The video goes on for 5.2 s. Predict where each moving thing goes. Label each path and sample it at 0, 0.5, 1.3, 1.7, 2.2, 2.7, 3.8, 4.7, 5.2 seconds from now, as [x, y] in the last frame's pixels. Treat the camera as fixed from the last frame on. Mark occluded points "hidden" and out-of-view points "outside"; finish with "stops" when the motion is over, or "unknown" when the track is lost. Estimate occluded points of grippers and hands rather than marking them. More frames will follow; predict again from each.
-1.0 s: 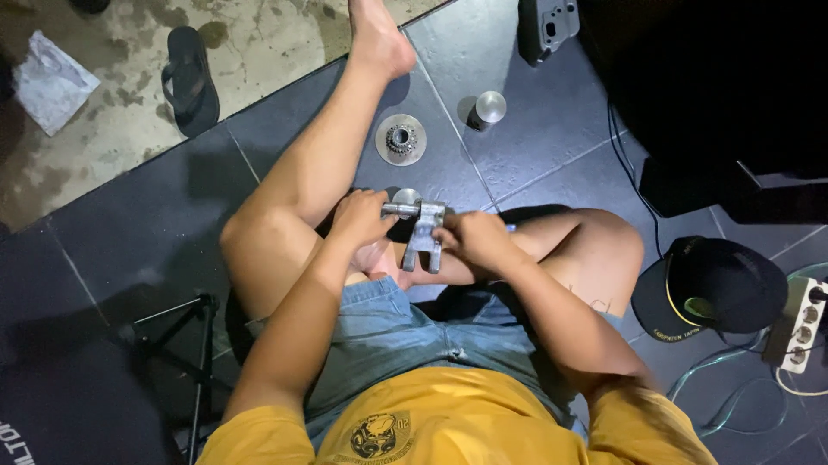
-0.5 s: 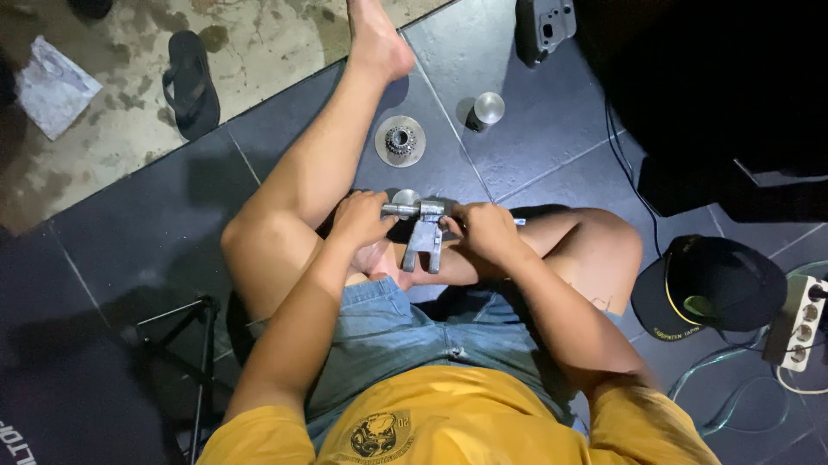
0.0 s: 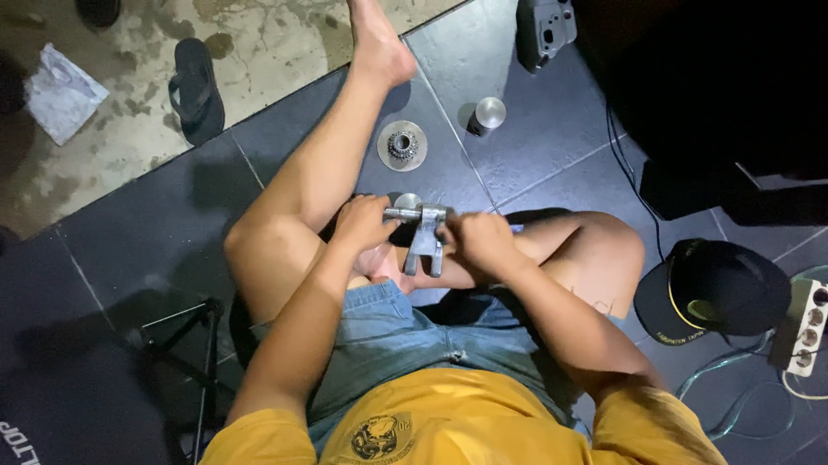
blue toothbrush: [483, 229] [475, 243] [482, 233] [474, 238] [480, 232] [484, 227] [483, 223] stops

